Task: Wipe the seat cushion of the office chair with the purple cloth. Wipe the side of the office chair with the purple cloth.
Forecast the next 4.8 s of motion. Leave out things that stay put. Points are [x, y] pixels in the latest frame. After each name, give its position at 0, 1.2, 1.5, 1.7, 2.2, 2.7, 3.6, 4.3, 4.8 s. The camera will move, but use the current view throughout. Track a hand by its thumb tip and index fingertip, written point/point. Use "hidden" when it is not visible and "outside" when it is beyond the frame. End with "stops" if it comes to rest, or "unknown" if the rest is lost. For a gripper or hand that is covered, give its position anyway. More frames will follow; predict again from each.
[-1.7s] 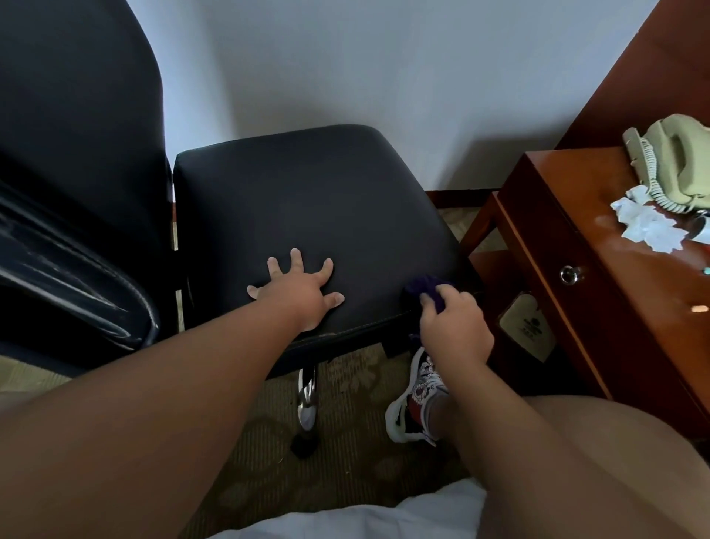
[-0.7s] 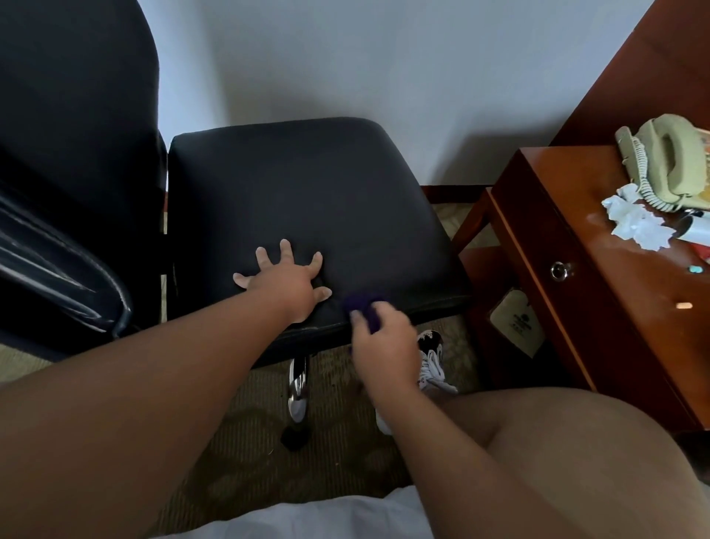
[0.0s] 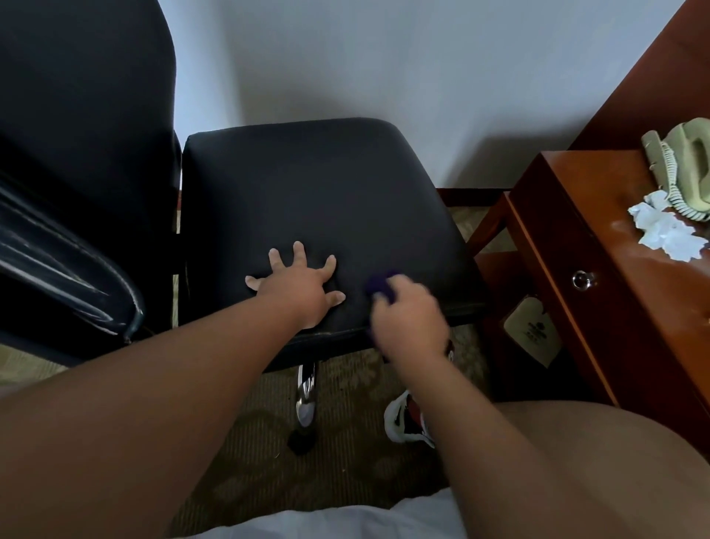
purple cloth: [379, 289] [291, 342] [366, 327] [306, 340] [368, 330] [266, 348] [193, 349] [218, 344] [168, 389]
black office chair: [275, 220] [261, 227] [263, 229] [262, 227] [261, 228] [257, 230] [245, 238] stops
left hand: [341, 290]/[334, 254] [278, 357]/[276, 290] [282, 359]/[277, 289] [280, 354]/[277, 290] [270, 358]/[271, 289] [258, 357]/[244, 282] [146, 387]/[132, 338] [116, 346]/[121, 335] [117, 348]/[124, 332]
right hand: [380, 291]/[386, 289] [293, 348]/[298, 334] [361, 326]/[365, 331] [303, 339]/[307, 341] [361, 328]/[370, 325] [263, 343]/[272, 331] [185, 351]/[196, 330] [210, 347]/[226, 332] [152, 322]/[165, 308]

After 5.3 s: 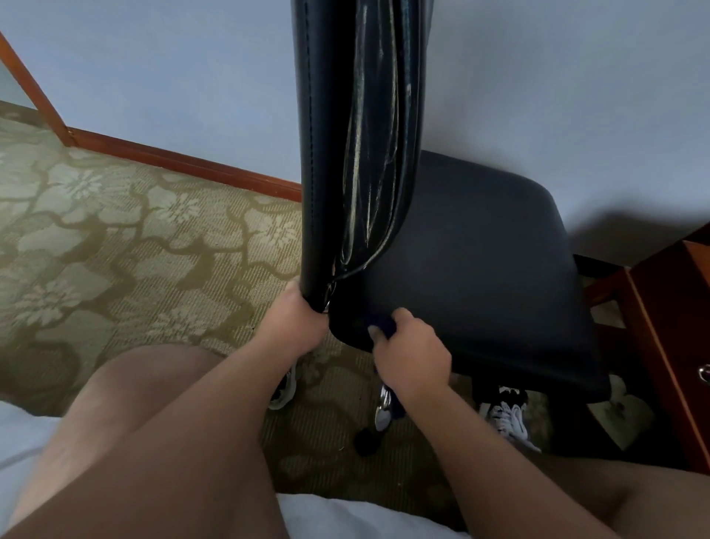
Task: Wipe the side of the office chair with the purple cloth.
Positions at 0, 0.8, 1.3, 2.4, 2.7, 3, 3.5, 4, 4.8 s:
purple cloth: [380, 326] [452, 341] [335, 330] [383, 342] [525, 366] [492, 332] [536, 370] [340, 313] [336, 307]
black office chair: [438, 253] [431, 254] [428, 251] [429, 253] [430, 253] [433, 252] [427, 250] [421, 252] [422, 235]
left hand: [316, 307]/[318, 302] [314, 307]/[316, 299] [311, 297]/[313, 293] [320, 313]/[325, 306] [318, 323]/[323, 324] [324, 329]/[327, 325] [319, 323]/[324, 314] [315, 303]/[318, 305] [297, 270]/[297, 274]
right hand: [372, 322]/[387, 322] [453, 323]/[463, 334] [349, 323]/[352, 306] [384, 329]/[398, 329] [525, 348]/[535, 357] [483, 327]/[495, 334] [553, 340]/[573, 348] [352, 314]/[360, 297] [344, 252]/[339, 246]

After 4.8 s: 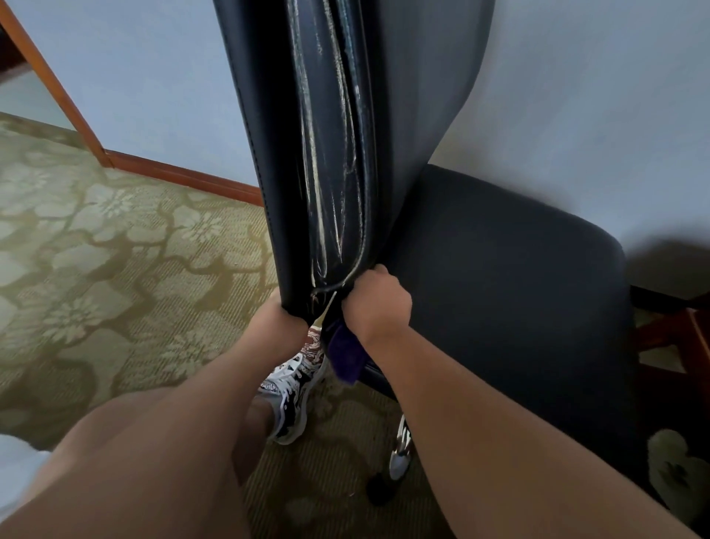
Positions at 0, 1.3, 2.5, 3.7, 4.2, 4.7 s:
purple cloth: [345, 353] [346, 356] [332, 333] [328, 346] [368, 288] [337, 319]
left hand: [303, 313]/[302, 317] [298, 326]/[298, 327] [296, 321]/[298, 322] [295, 309]/[299, 307] [297, 318]/[297, 322] [296, 317]/[296, 319]
right hand: [356, 292]/[351, 285] [349, 298]/[345, 292] [347, 294]/[346, 299] [316, 305]/[344, 290] [375, 266]/[378, 254] [320, 312]/[348, 277]

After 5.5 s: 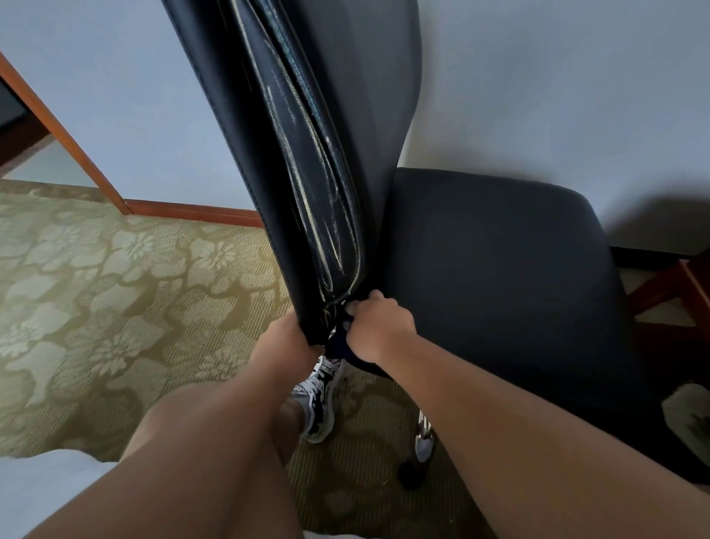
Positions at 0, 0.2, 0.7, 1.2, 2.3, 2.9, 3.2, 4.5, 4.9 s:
purple cloth: [338, 339] [347, 357] [464, 385] [416, 374] [637, 354] [447, 398] [405, 396] [369, 362] [369, 368]
black office chair: [427, 270] [424, 274] [433, 281] [447, 280] [459, 284] [465, 288] [463, 287] [444, 279] [446, 280]
left hand: [314, 344]/[312, 329] [318, 350]/[318, 337] [345, 377]/[331, 337] [363, 394]/[346, 363] [387, 413]/[353, 369] [388, 411]/[344, 358] [378, 406]/[343, 357] [342, 376]/[327, 352] [341, 370]/[327, 353]
right hand: [350, 319]/[347, 308] [354, 352]/[343, 333] [465, 395]/[467, 365] [413, 394]/[418, 359] [646, 357]/[660, 348] [457, 397]/[470, 358] [408, 389]/[411, 358] [365, 351]/[362, 334] [371, 351]/[368, 337]

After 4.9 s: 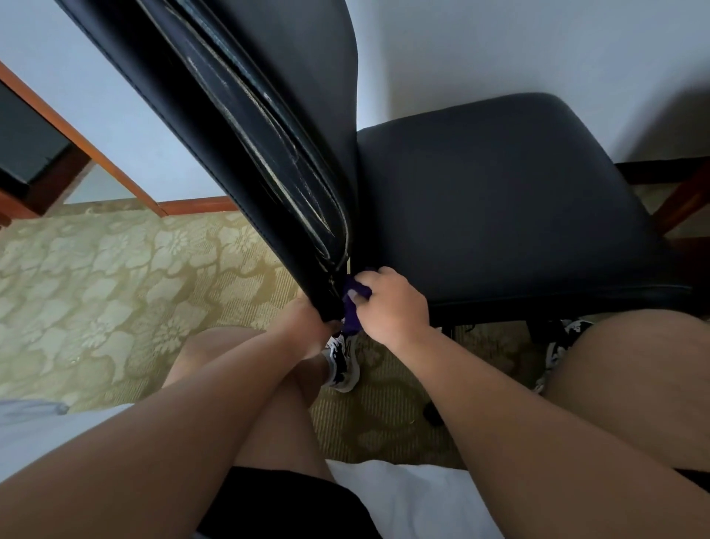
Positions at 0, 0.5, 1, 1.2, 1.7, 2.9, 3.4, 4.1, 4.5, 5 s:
purple cloth: [353, 303] [352, 303] [350, 308] [348, 307] [346, 307] [353, 314] [345, 303] [350, 329] [345, 329] [350, 306]
left hand: [332, 310]/[321, 299] [335, 320]/[322, 305] [329, 321]/[319, 302] [328, 326]/[322, 308] [330, 322]/[313, 290] [337, 314]/[324, 286] [331, 313]/[331, 300] [331, 317]/[320, 293] [325, 316]/[317, 295] [322, 312]/[317, 282]
right hand: [352, 287]/[351, 277] [344, 287]/[344, 274] [341, 293]/[346, 280] [343, 286]/[347, 282] [341, 287]/[347, 287] [343, 303]/[343, 293] [342, 298]/[352, 289] [355, 322]/[358, 313] [350, 323]/[351, 320] [339, 294]/[338, 286]

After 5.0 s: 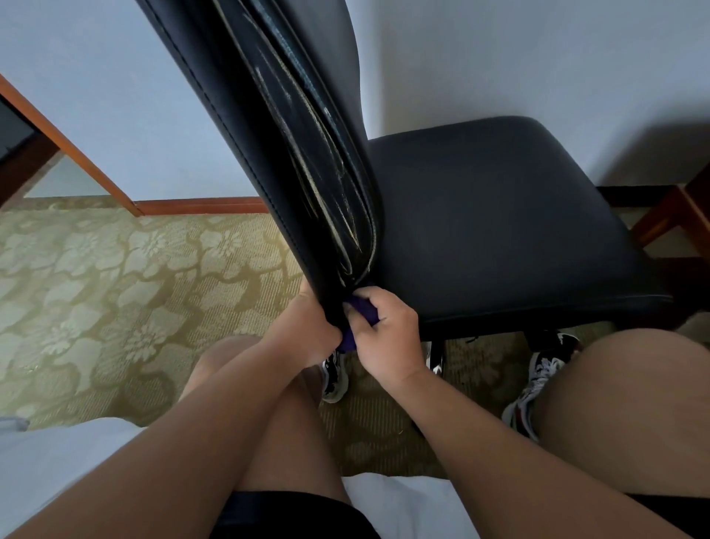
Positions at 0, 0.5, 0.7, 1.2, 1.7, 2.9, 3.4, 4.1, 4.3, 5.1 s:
purple cloth: [358, 317] [348, 326] [357, 313] [339, 309] [346, 285] [356, 302] [351, 304] [374, 312] [377, 312] [369, 333]
left hand: [328, 322]/[321, 292] [326, 327]/[326, 294] [327, 323]/[321, 295] [317, 314]/[318, 306] [317, 316]/[320, 313] [323, 310]/[323, 303] [317, 314]/[316, 303] [345, 320]/[336, 268] [342, 297]/[316, 243] [336, 286]/[330, 249]
right hand: [347, 305]/[346, 296] [351, 319]/[354, 306] [353, 304]/[352, 294] [356, 288]/[358, 277] [347, 298]/[345, 253] [351, 308]/[354, 290] [350, 311]/[354, 294] [360, 314]/[370, 290] [363, 316]/[377, 287] [369, 300]/[368, 308]

